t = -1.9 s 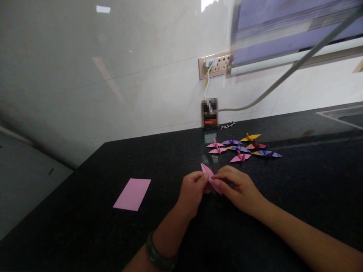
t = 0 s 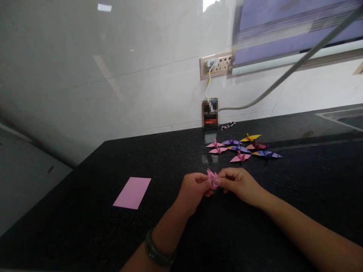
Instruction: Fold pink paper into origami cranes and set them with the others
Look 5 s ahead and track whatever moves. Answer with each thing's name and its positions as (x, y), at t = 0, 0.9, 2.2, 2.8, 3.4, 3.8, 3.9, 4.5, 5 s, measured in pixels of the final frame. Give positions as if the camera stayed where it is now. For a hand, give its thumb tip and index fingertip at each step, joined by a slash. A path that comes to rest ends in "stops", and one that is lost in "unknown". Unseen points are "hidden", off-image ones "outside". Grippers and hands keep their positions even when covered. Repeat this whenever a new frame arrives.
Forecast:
partly folded pink paper crane: (213, 180) (214, 180) (217, 172) (219, 175) (214, 186) (213, 186) (212, 184) (213, 175) (215, 176)
left hand: (216, 179)/(217, 183) (214, 176)/(218, 181) (219, 180)/(222, 190) (220, 183)/(220, 199) (216, 178)/(217, 188) (214, 174)/(215, 184) (212, 172)/(214, 182) (210, 172)/(215, 182) (213, 174)/(215, 180)
right hand: (216, 181)/(216, 186) (215, 182)/(216, 173) (221, 176)/(222, 185) (222, 175)/(221, 188) (216, 189)/(217, 198) (214, 188)/(218, 197) (214, 188)/(219, 198) (219, 181)/(218, 191) (217, 181)/(217, 187)

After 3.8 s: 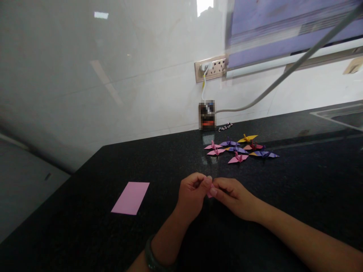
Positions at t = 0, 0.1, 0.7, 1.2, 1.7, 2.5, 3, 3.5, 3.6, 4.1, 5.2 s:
partly folded pink paper crane: (210, 189) (209, 187) (209, 178) (212, 179) (214, 173) (214, 179) (214, 179) (211, 175) (211, 175) (210, 177) (210, 187)
left hand: (211, 177)/(212, 187) (208, 175)/(210, 185) (207, 176)/(212, 185) (210, 177)/(212, 183) (213, 183)/(215, 181) (207, 184)/(214, 181) (208, 184)/(216, 182) (213, 183)/(209, 173) (214, 184)/(213, 178) (214, 184)/(211, 177) (211, 179)/(215, 189)
right hand: (211, 191)/(215, 200) (211, 192)/(217, 201) (215, 184)/(215, 194) (214, 184)/(214, 190) (218, 181)/(219, 186) (219, 181)/(210, 174) (219, 180)/(214, 179) (217, 180)/(217, 184) (216, 180)/(216, 184) (214, 182)/(216, 185) (212, 192)/(223, 200)

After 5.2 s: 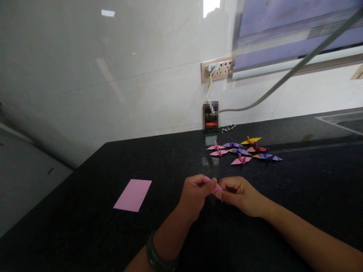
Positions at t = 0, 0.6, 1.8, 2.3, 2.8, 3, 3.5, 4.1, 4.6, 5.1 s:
partly folded pink paper crane: (215, 187) (214, 184) (215, 176) (215, 178) (217, 178) (216, 178) (218, 180) (215, 182) stops
left hand: (216, 179)/(219, 189) (211, 176)/(214, 184) (217, 181)/(211, 175) (216, 179)/(212, 176) (218, 182)/(216, 179) (219, 183)/(216, 180) (216, 180)/(213, 176) (216, 181)/(213, 178) (216, 181)/(215, 181) (216, 183)/(214, 183)
right hand: (217, 192)/(228, 200) (216, 191)/(221, 197) (219, 180)/(220, 179) (221, 179)/(221, 181) (220, 181)/(218, 181) (222, 183)/(219, 181) (224, 185)/(220, 185) (217, 185)/(217, 184) (217, 185)/(218, 186) (217, 187)/(220, 189)

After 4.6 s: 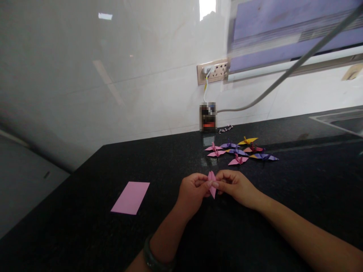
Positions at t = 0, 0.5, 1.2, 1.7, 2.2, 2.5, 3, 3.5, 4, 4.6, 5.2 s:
left hand: (213, 181)/(212, 182) (213, 183)/(211, 184) (212, 181)/(212, 184) (214, 182)/(213, 185) (213, 183)/(213, 186) (211, 182)/(212, 185) (209, 177)/(211, 176) (213, 180)/(214, 177) (218, 187)/(216, 189) (215, 184)/(213, 189) (217, 187)/(214, 189)
right hand: (213, 185)/(214, 186) (214, 187)/(217, 190) (213, 187)/(216, 188) (215, 183)/(217, 190) (215, 183)/(216, 190) (215, 182)/(219, 190) (215, 182)/(214, 185) (216, 183)/(216, 183) (216, 179)/(218, 175) (215, 181)/(215, 180) (216, 184)/(217, 184)

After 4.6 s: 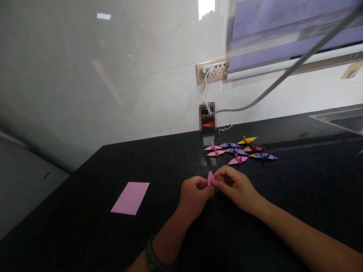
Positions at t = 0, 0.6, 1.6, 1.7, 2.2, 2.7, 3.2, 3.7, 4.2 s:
left hand: (215, 185)/(213, 189) (216, 187)/(213, 189) (215, 183)/(215, 182) (214, 183)/(214, 182) (216, 188)/(215, 184) (212, 181)/(214, 181) stops

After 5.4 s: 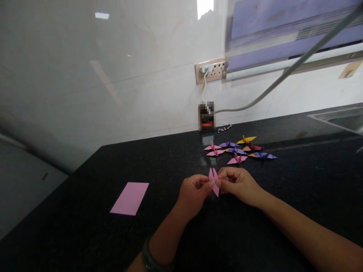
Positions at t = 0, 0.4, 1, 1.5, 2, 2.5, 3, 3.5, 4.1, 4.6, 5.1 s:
left hand: (215, 183)/(216, 186) (213, 184)/(214, 188) (211, 181)/(213, 185) (211, 179)/(215, 179) (210, 179)/(215, 182) (211, 182)/(215, 177) (208, 176)/(215, 184) (209, 178)/(217, 187) (212, 178)/(215, 172) (204, 174)/(208, 179) (210, 180)/(216, 178)
right hand: (216, 184)/(219, 186) (214, 186)/(216, 188) (215, 182)/(218, 187) (214, 185)/(216, 188) (215, 184)/(216, 188) (216, 179)/(216, 186) (216, 180)/(215, 183) (216, 181)/(214, 184) (213, 184)/(213, 177) (218, 176)/(213, 176) (216, 183)/(211, 183)

